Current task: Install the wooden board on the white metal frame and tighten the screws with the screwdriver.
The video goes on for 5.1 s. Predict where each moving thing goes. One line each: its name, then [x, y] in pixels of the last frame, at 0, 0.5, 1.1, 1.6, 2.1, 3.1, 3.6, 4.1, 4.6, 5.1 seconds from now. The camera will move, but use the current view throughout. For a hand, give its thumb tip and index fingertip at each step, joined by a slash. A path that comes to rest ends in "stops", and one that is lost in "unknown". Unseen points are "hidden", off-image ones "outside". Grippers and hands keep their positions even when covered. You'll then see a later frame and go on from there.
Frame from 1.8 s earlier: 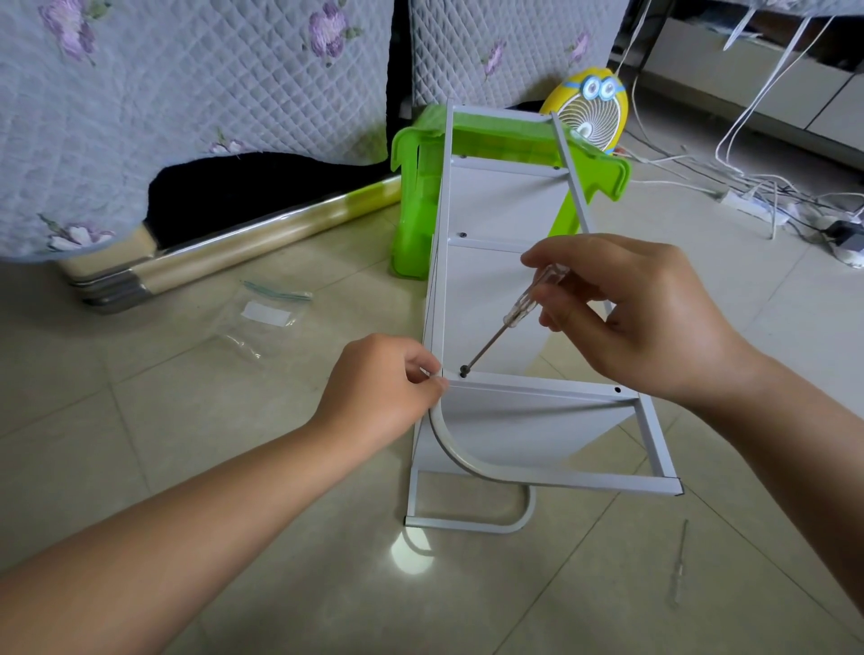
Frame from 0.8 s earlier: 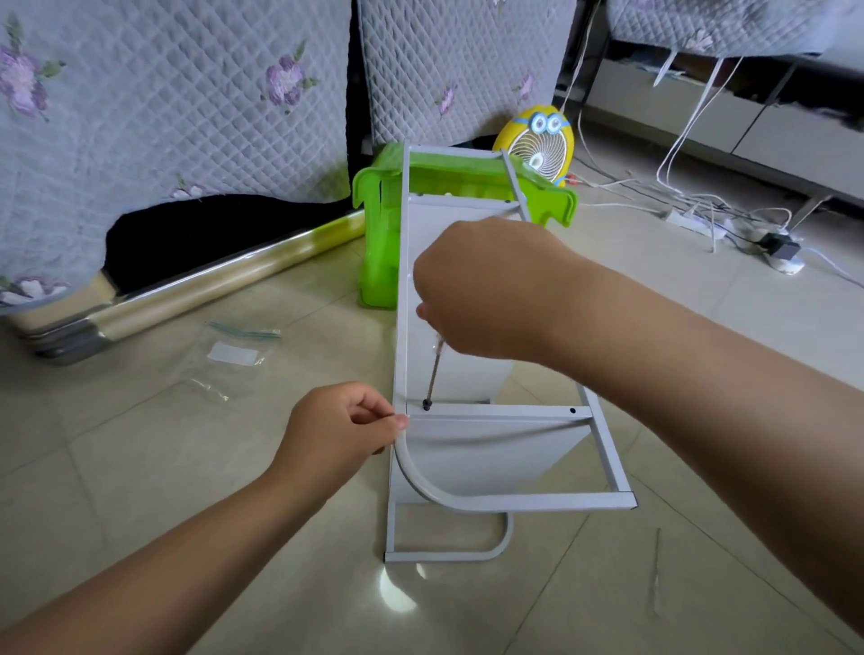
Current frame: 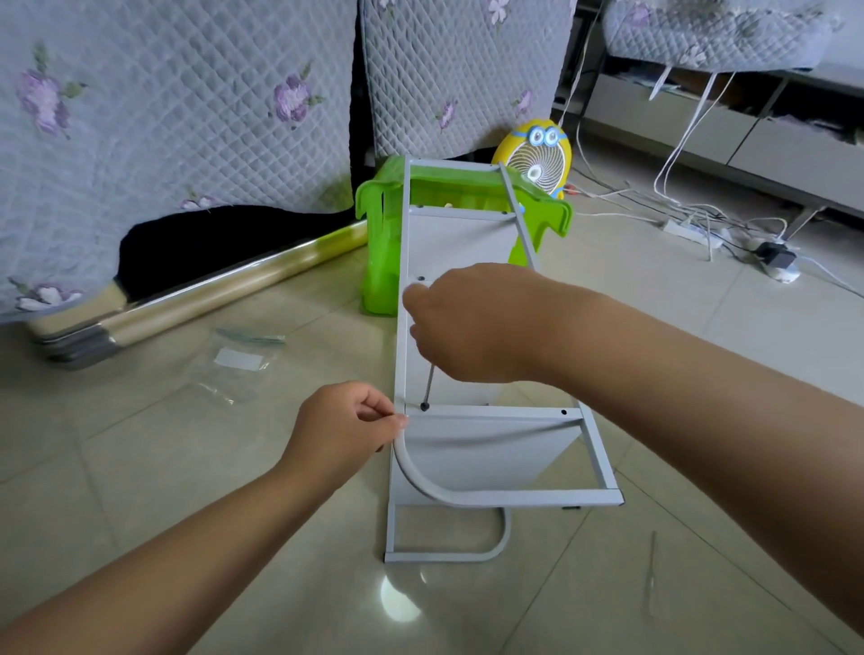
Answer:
clear-handled screwdriver: [432, 370] [443, 358] [446, 354] [448, 357] [441, 387] [456, 370] [452, 376] [447, 395] [428, 403] [371, 415]
right hand: [423, 318]/[435, 320] [414, 316]/[458, 323] [460, 323]/[450, 323] [440, 338]/[456, 330] [412, 328]/[471, 339] [450, 350]/[454, 333] [447, 336]/[473, 344] [484, 351]/[496, 378] [446, 366]/[448, 373] [432, 354]/[449, 376]

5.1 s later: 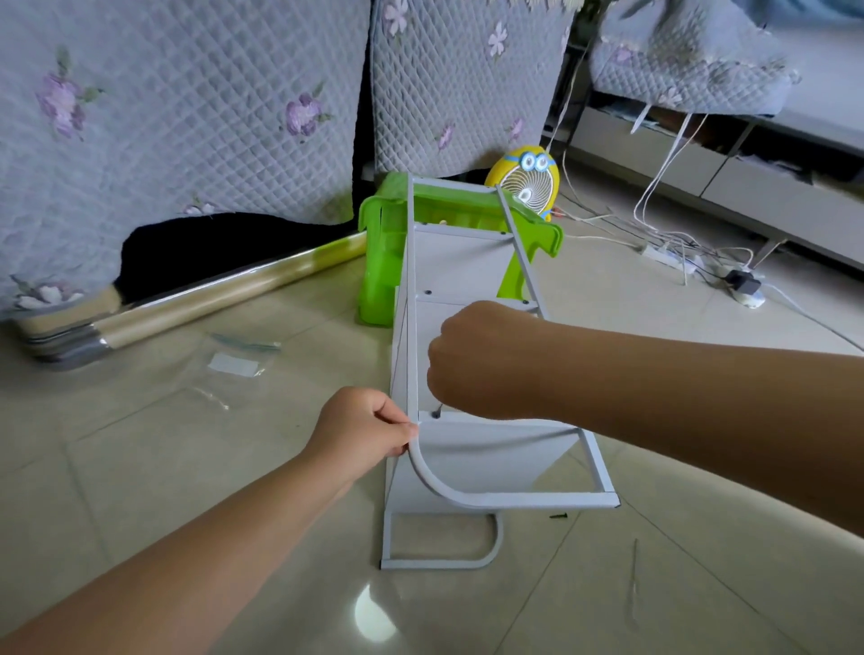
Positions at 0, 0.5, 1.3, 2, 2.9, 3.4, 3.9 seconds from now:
clear-handled screwdriver: [440, 406] [442, 412] [663, 352] [670, 583] [666, 595] [664, 602] [664, 602]
black screw: [558, 516] [558, 516] [558, 516] [558, 516] [558, 516] [556, 522] [585, 427]
left hand: [408, 429]/[406, 430] [410, 432]/[406, 433] [491, 399]/[483, 377] [613, 444]/[594, 447] [586, 432]/[582, 413] [541, 430]/[575, 433] [551, 431]/[563, 426]
right hand: [450, 362]/[471, 381] [444, 373]/[453, 370] [665, 351]/[648, 344] [679, 611]/[678, 614] [616, 535]/[611, 529] [567, 514]/[561, 510] [594, 430]/[587, 428]

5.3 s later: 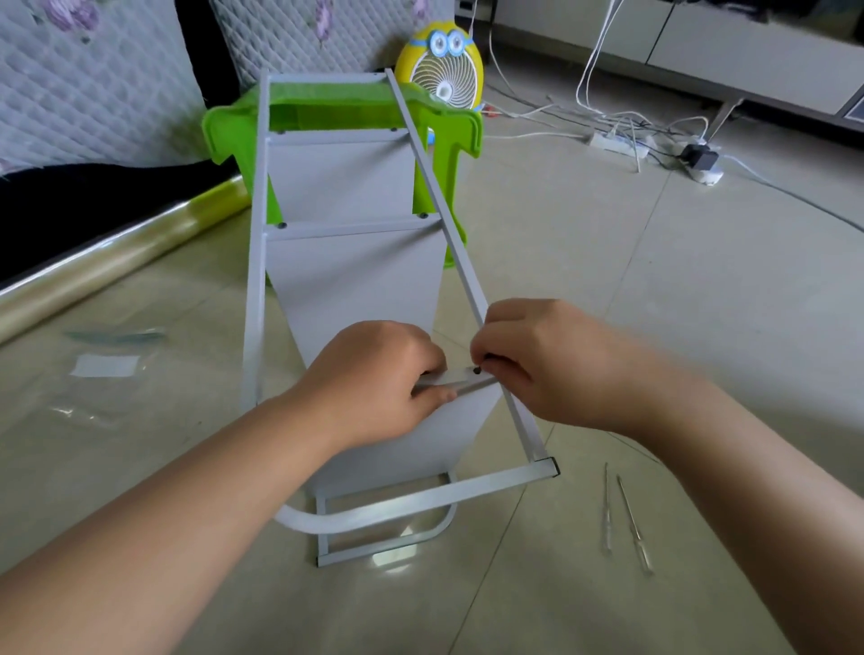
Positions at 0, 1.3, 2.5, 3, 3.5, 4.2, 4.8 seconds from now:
left hand: [467, 377]/[420, 378] [462, 372]/[413, 379] [438, 379]/[382, 384] stops
right hand: [483, 347]/[476, 361] [471, 341]/[467, 353] [501, 391]/[502, 387] [458, 344]/[469, 352] [480, 371]/[476, 363] [460, 337]/[473, 335] [450, 337]/[505, 360]

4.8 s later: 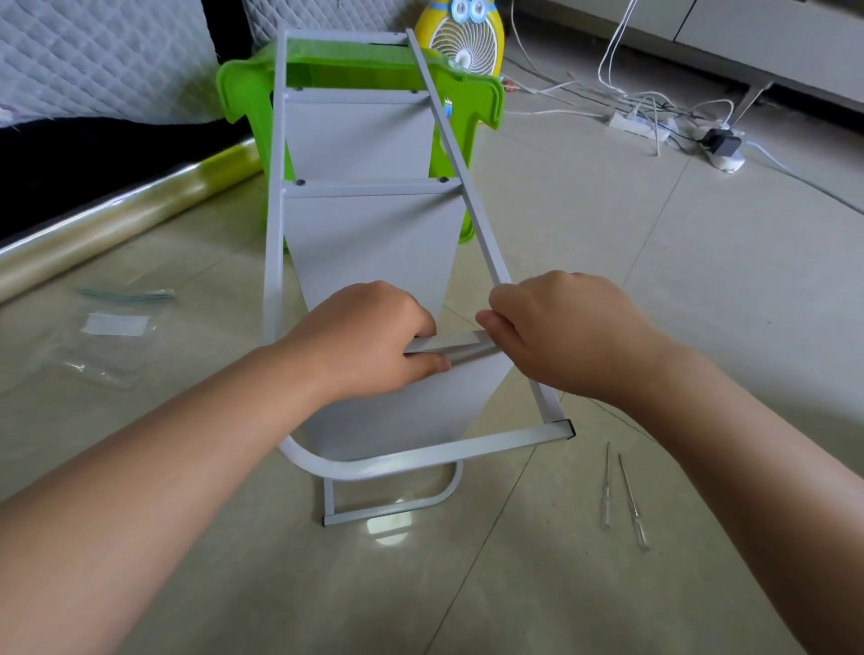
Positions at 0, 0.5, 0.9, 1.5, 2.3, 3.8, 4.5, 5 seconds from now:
clear-handled screwdriver: [635, 506] [635, 506] [635, 506] [635, 506] [639, 494] [660, 248] [618, 204] [575, 191]
left hand: [455, 348]/[402, 344] [454, 347]/[402, 344] [456, 345]/[401, 346] [479, 352]/[429, 339] [528, 320]/[514, 314] [473, 346]/[456, 339] stops
right hand: [469, 300]/[524, 324] [500, 320]/[511, 327] [484, 311]/[500, 322] [503, 298]/[502, 293] [640, 530]/[640, 522] [646, 192]/[640, 224] [555, 155]/[546, 185] [526, 175]/[501, 162]

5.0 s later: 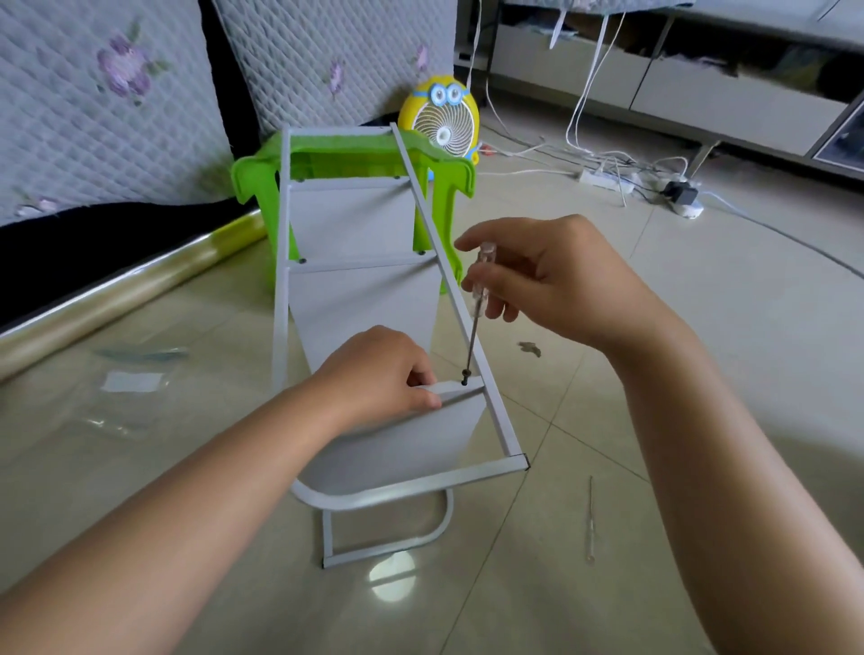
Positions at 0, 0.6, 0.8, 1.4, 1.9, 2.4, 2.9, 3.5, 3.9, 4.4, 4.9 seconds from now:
clear-handled screwdriver: [479, 300] [488, 308] [498, 310] [491, 304] [492, 312] [506, 307] [496, 312] [512, 313] [498, 324] [468, 321] [476, 317]
left hand: [446, 391]/[435, 384] [431, 396]/[408, 402] [434, 392]/[421, 387] [426, 401]/[403, 396] [425, 398]/[391, 400] [401, 407]/[401, 396] [377, 408]/[407, 399] [370, 410]/[399, 404] [370, 431]/[394, 415] [363, 433]/[396, 414] [358, 426]/[384, 425]
right hand: [472, 264]/[453, 255] [479, 250]/[486, 268] [494, 275]/[489, 279] [484, 246]/[508, 271] [471, 254]/[525, 291] [512, 277]/[481, 277] [499, 273]/[507, 285] [519, 276]/[501, 282] [472, 269]/[535, 289] [487, 287]/[465, 291] [449, 274]/[512, 271]

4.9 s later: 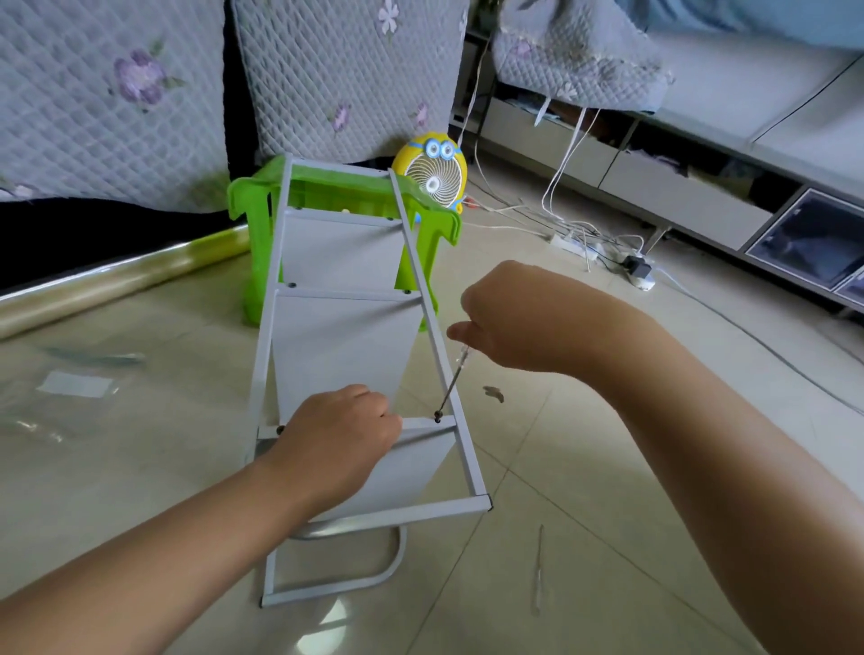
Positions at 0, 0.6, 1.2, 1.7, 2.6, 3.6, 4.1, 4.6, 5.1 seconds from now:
clear-handled screwdriver: [462, 359] [459, 368] [468, 361] [472, 371] [459, 380] [447, 386] [461, 373] [467, 377] [462, 370]
left hand: [329, 453]/[355, 453] [390, 410]/[397, 409] [337, 470]/[355, 458] [347, 468]/[361, 457] [332, 463]/[352, 452] [362, 442]/[361, 445] [357, 458]/[369, 444] [382, 432]/[379, 437] [373, 447]/[375, 444]
right hand: [440, 318]/[498, 323] [459, 341]/[462, 341] [468, 327]/[479, 331] [455, 336]/[515, 348] [448, 342]/[487, 353] [454, 359]/[457, 359] [470, 350]/[469, 345] [453, 337]/[494, 354] [467, 345]/[461, 342]

